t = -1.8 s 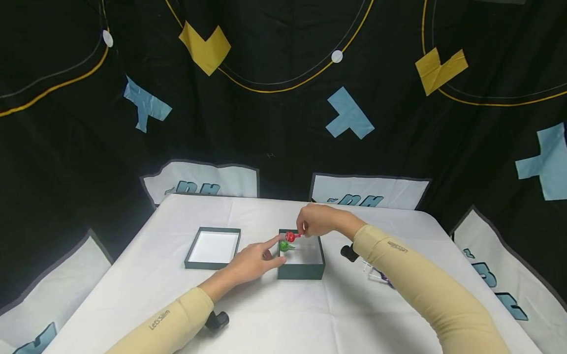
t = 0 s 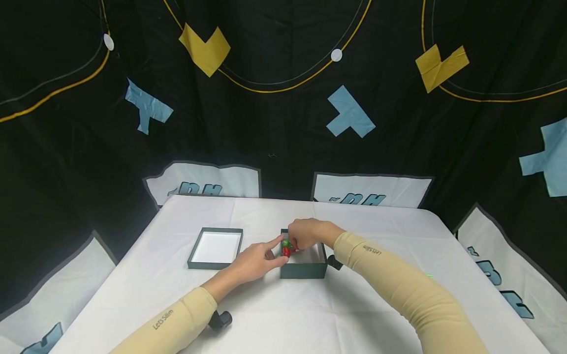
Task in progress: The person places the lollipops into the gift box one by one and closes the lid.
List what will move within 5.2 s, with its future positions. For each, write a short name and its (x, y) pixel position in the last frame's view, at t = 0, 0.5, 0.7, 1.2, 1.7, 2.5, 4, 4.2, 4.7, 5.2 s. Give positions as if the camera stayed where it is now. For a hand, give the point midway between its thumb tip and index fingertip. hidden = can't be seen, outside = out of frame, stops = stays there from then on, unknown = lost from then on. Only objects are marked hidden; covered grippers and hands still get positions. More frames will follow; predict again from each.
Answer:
right hand: (293, 249) (292, 251) (292, 251) (292, 252) (294, 253) (300, 246) (338, 250) (345, 252) (360, 255) (373, 257)

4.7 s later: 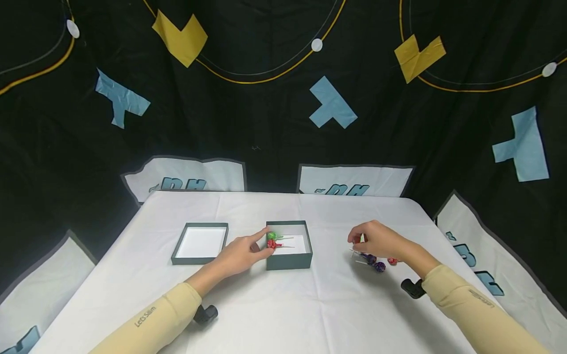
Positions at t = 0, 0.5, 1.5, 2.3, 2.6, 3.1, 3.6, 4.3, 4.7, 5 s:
pinkish-red lollipop: (392, 262) (392, 262) (392, 262) (392, 259) (393, 260) (394, 260) (394, 261) (393, 256) (386, 249) (379, 244)
right hand: (343, 245) (356, 246) (378, 254) (385, 257) (387, 258) (392, 259) (393, 262) (393, 259) (386, 254) (379, 249)

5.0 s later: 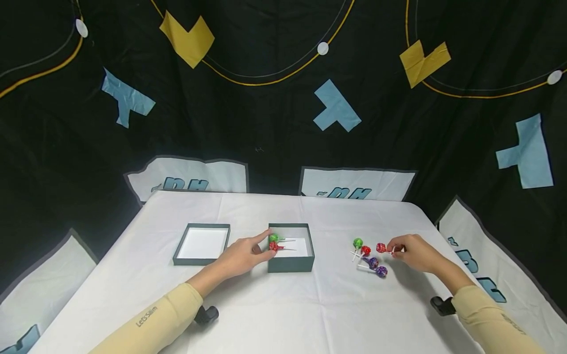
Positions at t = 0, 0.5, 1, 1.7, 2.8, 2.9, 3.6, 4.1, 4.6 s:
pinkish-red lollipop: (382, 248) (371, 242) (360, 239) (342, 235) (318, 228) (317, 228) (306, 229) (299, 231) (290, 236)
right hand: (381, 253) (371, 246) (360, 243) (342, 239) (318, 233) (317, 232) (306, 232) (300, 233) (291, 238)

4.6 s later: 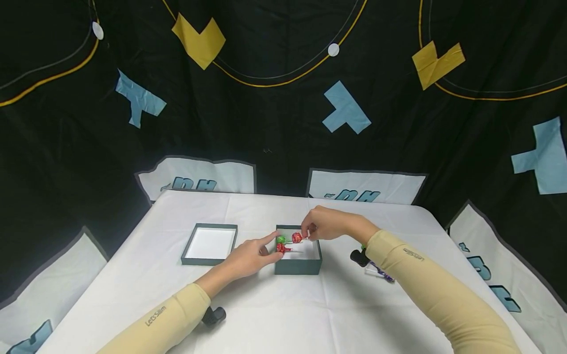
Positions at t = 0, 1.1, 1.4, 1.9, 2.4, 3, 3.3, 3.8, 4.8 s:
pinkish-red lollipop: (298, 238) (284, 245) (283, 248) (283, 250) (283, 251) (282, 252) (283, 252) (282, 253) (286, 256)
right hand: (299, 239) (287, 245) (286, 247) (285, 251) (285, 254) (285, 254) (285, 255) (283, 256) (293, 245)

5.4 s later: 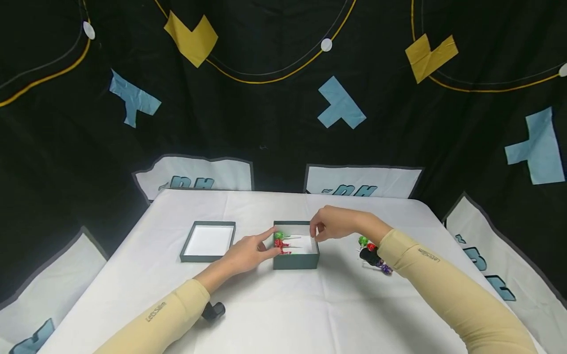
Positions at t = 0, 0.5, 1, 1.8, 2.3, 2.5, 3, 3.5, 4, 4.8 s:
right hand: (307, 240) (325, 243) (338, 250) (353, 253) (359, 257) (363, 256) (370, 254) (373, 250) stops

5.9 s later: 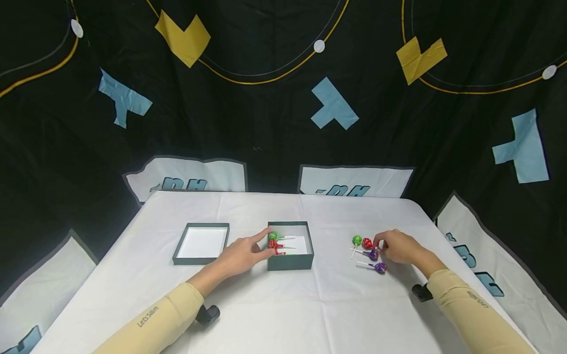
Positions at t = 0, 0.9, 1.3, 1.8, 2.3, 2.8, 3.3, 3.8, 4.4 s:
red lollipop: (368, 243) (364, 231) (355, 228) (340, 225) (326, 223) (316, 221) (304, 223) (293, 226) (282, 237)
right hand: (370, 248) (366, 237) (356, 233) (342, 231) (328, 228) (319, 226) (307, 226) (297, 230) (287, 236)

